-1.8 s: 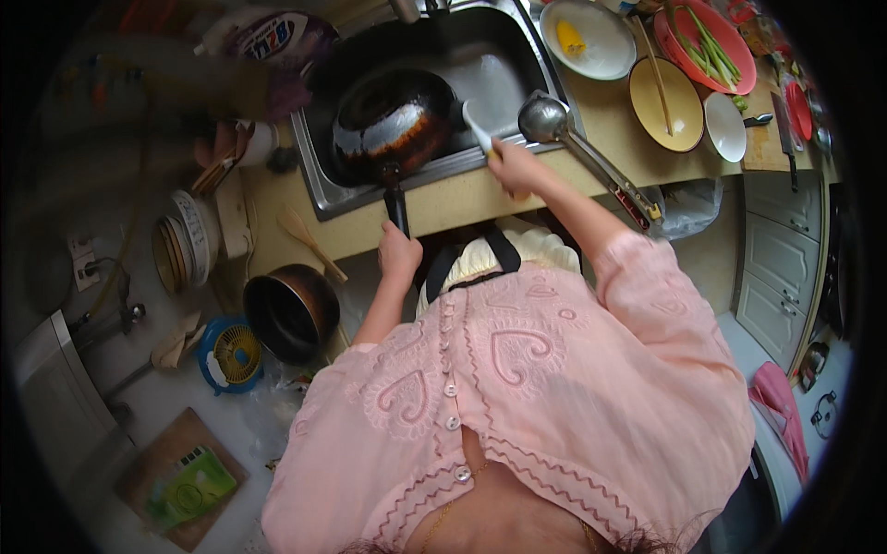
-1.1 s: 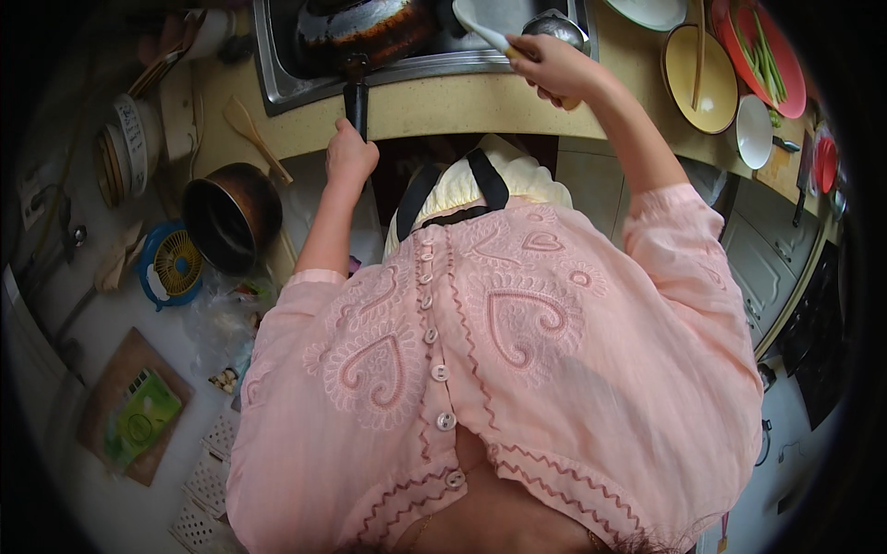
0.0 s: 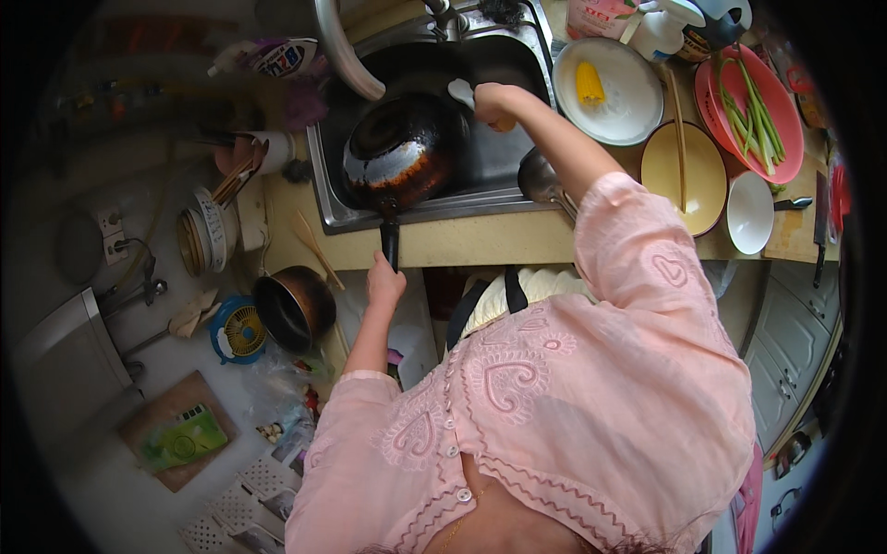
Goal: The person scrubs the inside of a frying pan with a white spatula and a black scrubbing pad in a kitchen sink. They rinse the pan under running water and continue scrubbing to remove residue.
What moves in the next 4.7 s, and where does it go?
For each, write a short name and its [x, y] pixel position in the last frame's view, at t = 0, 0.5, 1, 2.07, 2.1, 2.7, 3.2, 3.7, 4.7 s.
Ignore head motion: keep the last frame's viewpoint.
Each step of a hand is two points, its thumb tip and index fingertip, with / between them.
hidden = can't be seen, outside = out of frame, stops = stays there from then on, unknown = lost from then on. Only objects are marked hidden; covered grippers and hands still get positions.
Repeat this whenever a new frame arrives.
white dish brush with black scrubbing head: [468, 97] [466, 96] [465, 101] [465, 126] [482, 118] [459, 156] [473, 174] [485, 170] [481, 104]
right hand: [486, 117]/[491, 121] [487, 110]/[488, 113] [498, 116]/[483, 113] [488, 155]/[488, 145] [491, 144]/[491, 135] [496, 186]/[479, 159] [489, 215]/[488, 202] [492, 195]/[492, 187] [485, 112]/[492, 121]

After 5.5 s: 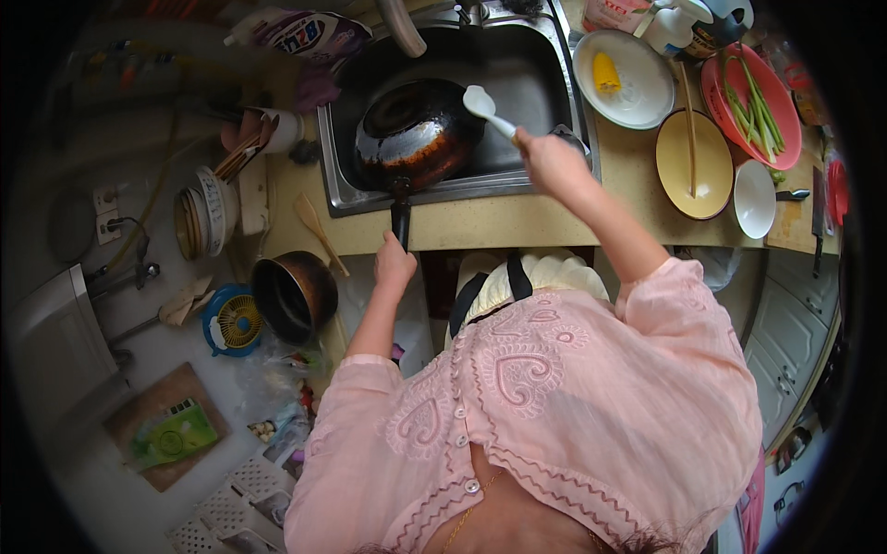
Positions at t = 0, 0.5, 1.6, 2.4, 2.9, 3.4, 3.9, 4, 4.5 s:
white dish brush with black scrubbing head: [496, 120] [481, 129] [487, 147] [495, 156] [494, 154] [471, 132] [473, 95] [478, 85] [488, 82]
left hand: [404, 254]/[392, 241] [410, 244]/[397, 229] [419, 235]/[403, 215] [436, 225]/[417, 210] [435, 229]/[414, 212] [432, 240]/[413, 223] [429, 238]/[413, 223] [429, 240]/[414, 226] [428, 247]/[412, 234]
right hand: [528, 149]/[521, 132] [509, 161]/[502, 145] [493, 186]/[498, 176] [497, 182]/[501, 183] [507, 183]/[507, 178] [504, 162]/[496, 157] [502, 124]/[498, 120] [506, 114]/[504, 112] [507, 101]/[507, 105]

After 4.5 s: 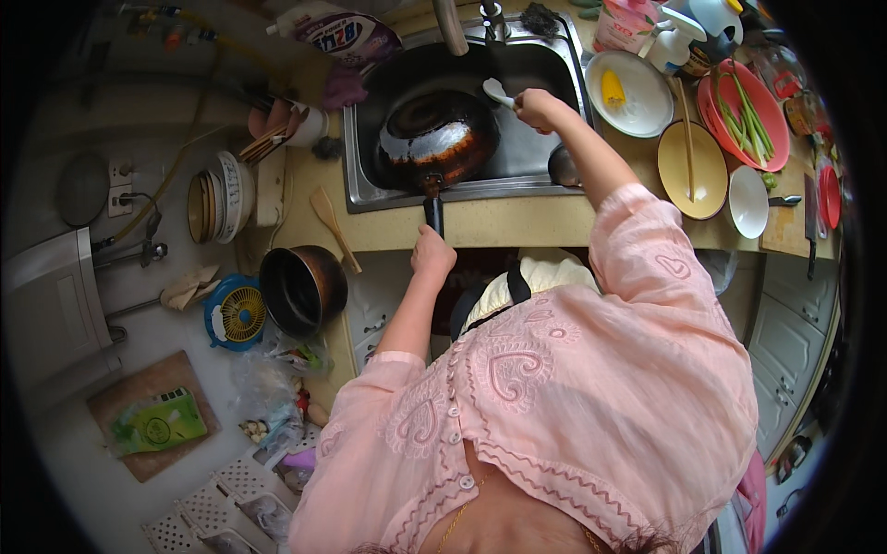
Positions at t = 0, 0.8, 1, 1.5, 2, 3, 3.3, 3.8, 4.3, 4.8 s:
white dish brush with black scrubbing head: [504, 97] [517, 114] [515, 131] [523, 130] [474, 68] [423, 48] [502, 102] [518, 134] [512, 96] [516, 98]
left hand: [442, 250]/[427, 236] [439, 251]/[425, 238] [439, 250]/[425, 236] [439, 246]/[424, 229] [420, 250]/[408, 235] [405, 254]/[398, 249] [408, 252]/[399, 244] [442, 247]/[431, 235] [446, 246]/[434, 233] [450, 250]/[437, 238]
right hand: [522, 115]/[521, 119] [532, 135]/[526, 137] [533, 156]/[529, 157] [537, 158]/[535, 154] [528, 78]/[533, 66] [493, 44]/[492, 40] [533, 131]/[526, 112] [549, 161]/[541, 157] [533, 123]/[530, 119] [543, 128]/[536, 122]

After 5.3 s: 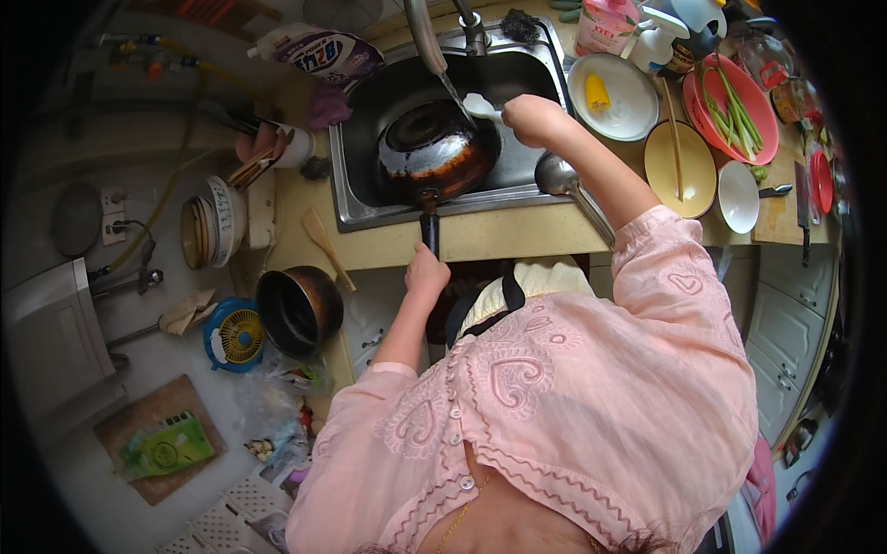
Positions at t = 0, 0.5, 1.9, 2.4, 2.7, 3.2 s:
white dish brush with black scrubbing head: [491, 112] [517, 120] [515, 139] [500, 139] [495, 148] [515, 104]
left hand: [436, 265]/[421, 252] [406, 266]/[402, 253] [457, 244]/[453, 245] [445, 257]/[442, 258] [415, 265]/[410, 257] [410, 265]/[404, 255]
right hand: [525, 129]/[516, 126] [534, 142]/[537, 147] [526, 172]/[521, 161] [520, 177]/[519, 174] [519, 185]/[518, 179] [538, 129]/[532, 126]

